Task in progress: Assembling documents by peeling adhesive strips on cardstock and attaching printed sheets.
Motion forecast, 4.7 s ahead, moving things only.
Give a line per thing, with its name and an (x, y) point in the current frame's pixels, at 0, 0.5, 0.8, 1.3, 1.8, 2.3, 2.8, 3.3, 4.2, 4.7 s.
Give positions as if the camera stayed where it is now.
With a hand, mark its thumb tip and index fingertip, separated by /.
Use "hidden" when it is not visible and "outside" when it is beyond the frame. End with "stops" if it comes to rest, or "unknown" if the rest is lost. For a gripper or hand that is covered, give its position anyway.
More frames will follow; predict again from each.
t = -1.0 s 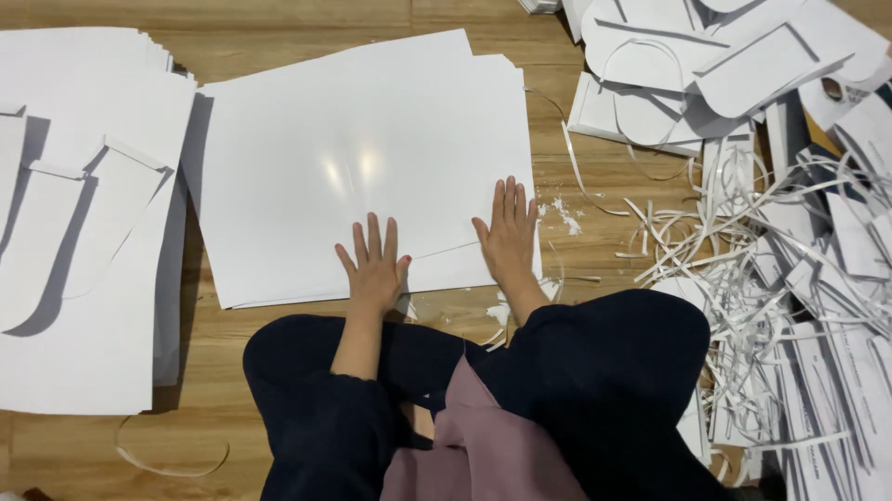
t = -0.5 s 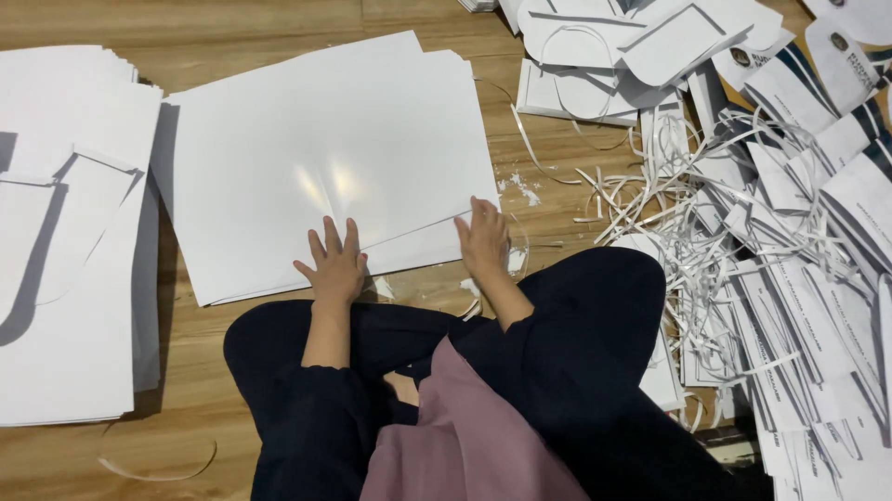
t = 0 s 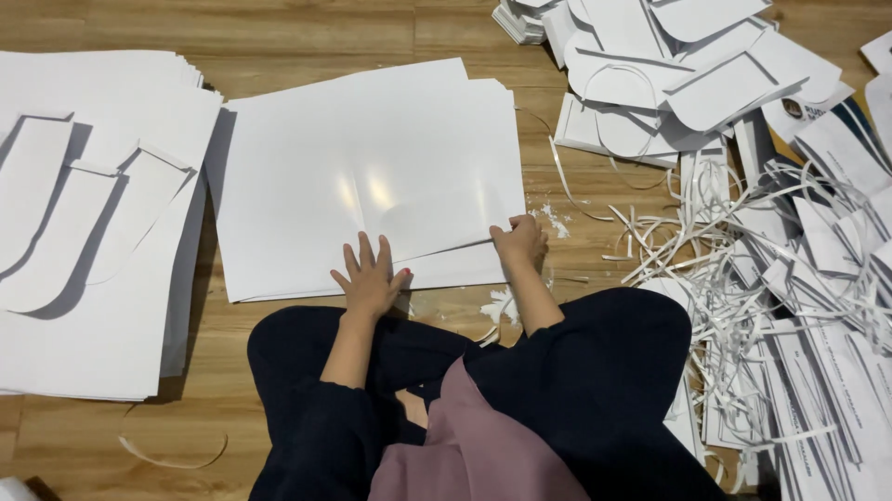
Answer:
printed cardstock folder: (358, 167) (453, 149) (420, 161) (412, 158) (404, 160) (410, 154) (411, 169) (413, 160) outside hidden
left hand: (407, 268)/(386, 239) (374, 201)/(421, 207) (375, 233)/(370, 235) (371, 230)/(365, 231) (364, 227)/(355, 222) (431, 249)/(425, 195) (438, 264)/(430, 204) (434, 251)/(424, 199) (469, 293)/(450, 251) (373, 226)/(357, 208)
right hand: (487, 230)/(511, 224) (416, 266)/(413, 240) (405, 248)/(412, 211) (443, 204)/(460, 162) (441, 207)/(455, 167) (476, 211)/(526, 172) (452, 85)/(501, 44) (493, 239)/(523, 200) outside (460, 275)/(477, 228)

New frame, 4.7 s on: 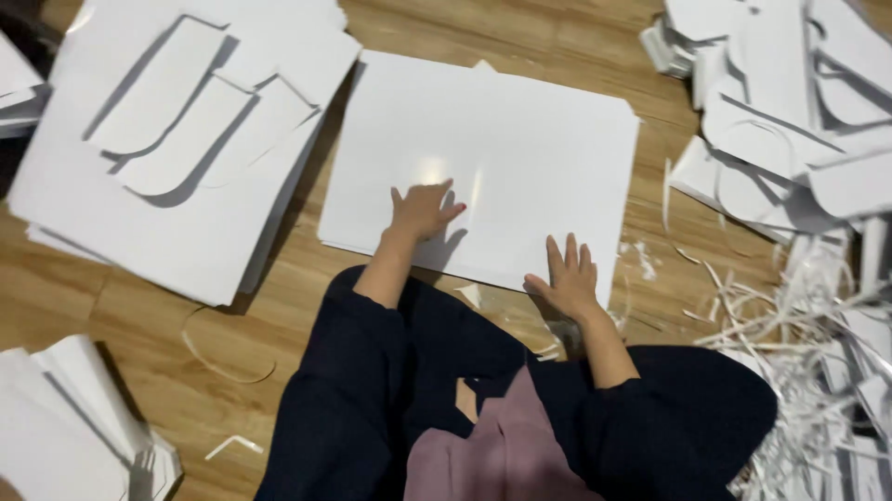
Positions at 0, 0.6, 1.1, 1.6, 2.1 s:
white cardstock pocket flap: (188, 136) (182, 84) (509, 234) (512, 233) (498, 231)
left hand: (461, 206)/(447, 184) (198, 117)/(201, 112) (488, 228)/(481, 215) (491, 269)/(486, 276) (481, 273)/(480, 277)
right hand: (529, 277)/(557, 237) (507, 266)/(541, 222) (538, 269)/(537, 265) (499, 297)/(499, 295) (485, 293)/(488, 292)

